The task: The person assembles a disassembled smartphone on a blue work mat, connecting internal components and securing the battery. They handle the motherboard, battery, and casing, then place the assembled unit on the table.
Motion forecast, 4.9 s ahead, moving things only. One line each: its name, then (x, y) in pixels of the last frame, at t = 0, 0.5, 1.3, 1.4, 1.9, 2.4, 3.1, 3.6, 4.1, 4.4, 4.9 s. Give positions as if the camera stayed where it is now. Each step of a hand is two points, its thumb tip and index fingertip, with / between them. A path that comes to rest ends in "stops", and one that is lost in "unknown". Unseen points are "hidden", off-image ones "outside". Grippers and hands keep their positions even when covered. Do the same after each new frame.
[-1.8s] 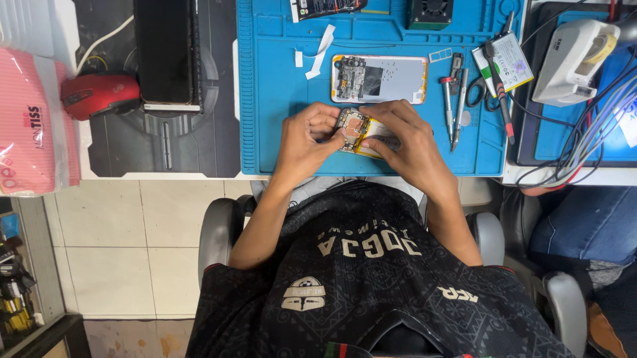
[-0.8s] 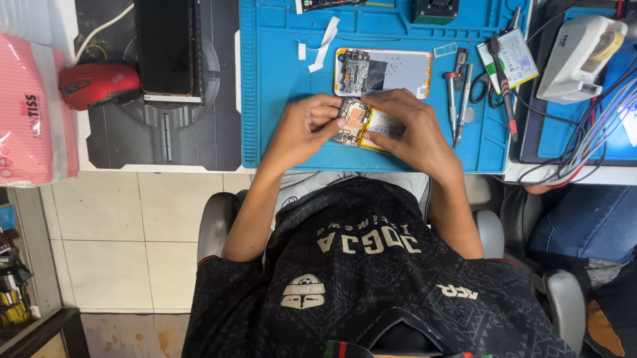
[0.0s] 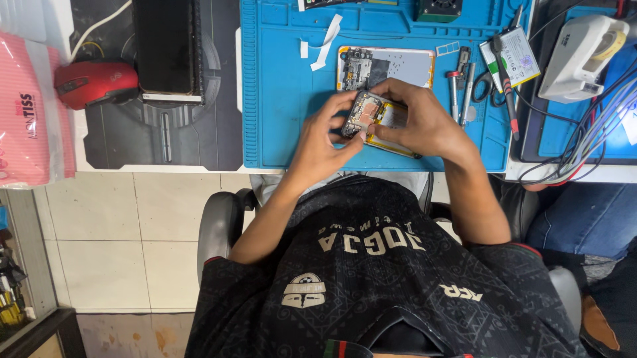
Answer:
left hand: (363, 135)/(356, 94) (366, 128)/(357, 93) (367, 128)/(362, 106) (368, 129)/(363, 103) (366, 131)/(361, 106) (368, 131)/(362, 112) (367, 132)/(364, 111) (368, 128)/(361, 112) (368, 125)/(363, 107) (369, 128)/(367, 108) (371, 127)/(367, 113)
right hand: (368, 132)/(367, 99) (378, 133)/(370, 87) (376, 130)/(369, 87) (375, 133)/(371, 87) (375, 135)/(369, 87) (380, 133)/(372, 85) (378, 131)/(373, 86) (377, 131)/(372, 85) (382, 124)/(376, 86) (391, 117)/(380, 86) (389, 116)/(383, 87)

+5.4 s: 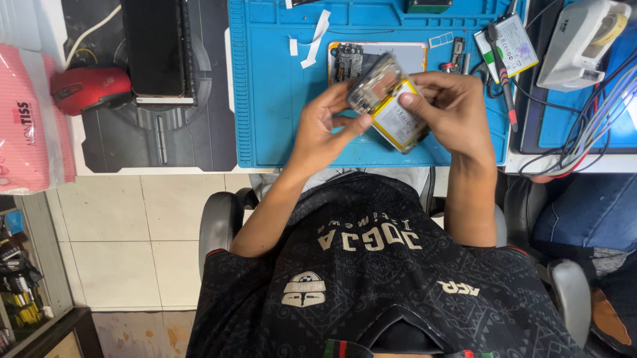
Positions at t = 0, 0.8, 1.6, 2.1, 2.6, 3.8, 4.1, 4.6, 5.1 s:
open smartphone with yellow-edged battery: (392, 103) (401, 99) (393, 107) (389, 112) (395, 106) (392, 121) (392, 122) (392, 121) (385, 133)
left hand: (370, 117)/(365, 84) (380, 111)/(375, 93) (381, 102)/(374, 99) (383, 108)/(374, 102) (383, 115)/(353, 83) (387, 121)/(386, 108) (385, 121)/(385, 107) (384, 127)/(365, 105) (372, 132)/(344, 111)
right hand: (402, 98)/(402, 81) (421, 104)/(415, 94) (405, 115)/(408, 94) (399, 120)/(406, 97) (409, 116)/(417, 95) (402, 136)/(419, 107) (401, 139)/(420, 110) (391, 125)/(440, 93) (430, 127)/(434, 110)

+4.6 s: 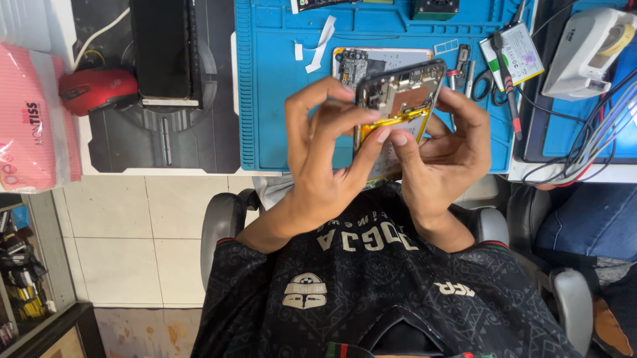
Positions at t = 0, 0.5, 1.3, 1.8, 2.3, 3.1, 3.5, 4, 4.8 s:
open smartphone with yellow-edged battery: (397, 121) (390, 134) (397, 146) (412, 143) (408, 145) (407, 143) (405, 143) (414, 151) (412, 162)
left hand: (388, 128)/(370, 105) (377, 132)/(349, 112) (381, 135)/(358, 110) (410, 150)/(410, 146) (421, 151)/(415, 141) (424, 150)/(413, 134) (422, 148)/(412, 131) (428, 164)/(402, 147) (429, 174)/(419, 165)
right hand: (395, 126)/(446, 94) (435, 129)/(440, 111) (445, 149)/(454, 126) (450, 165)/(468, 138) (445, 165)/(463, 137) (447, 155)/(459, 135) (443, 153)/(455, 133) (449, 171)/(466, 150) (447, 182)/(464, 163)

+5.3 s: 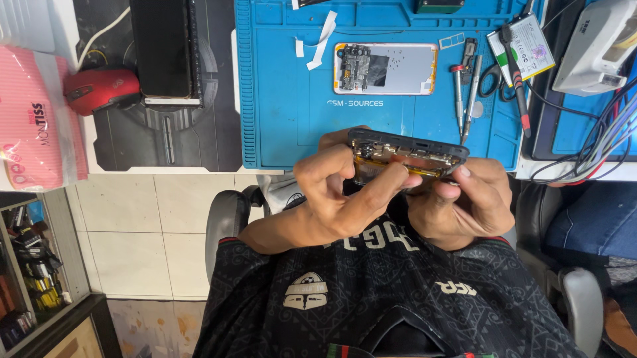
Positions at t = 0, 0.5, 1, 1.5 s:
open smartphone with yellow-edged battery: (405, 165) (435, 171) (436, 169) (416, 151)
left hand: (423, 173)/(409, 164) (416, 192)/(369, 148) (412, 184)/(396, 155) (386, 156)/(381, 142)
right hand: (440, 183)/(459, 166) (493, 179)/(496, 156) (485, 183)/(495, 162) (436, 194)/(485, 143)

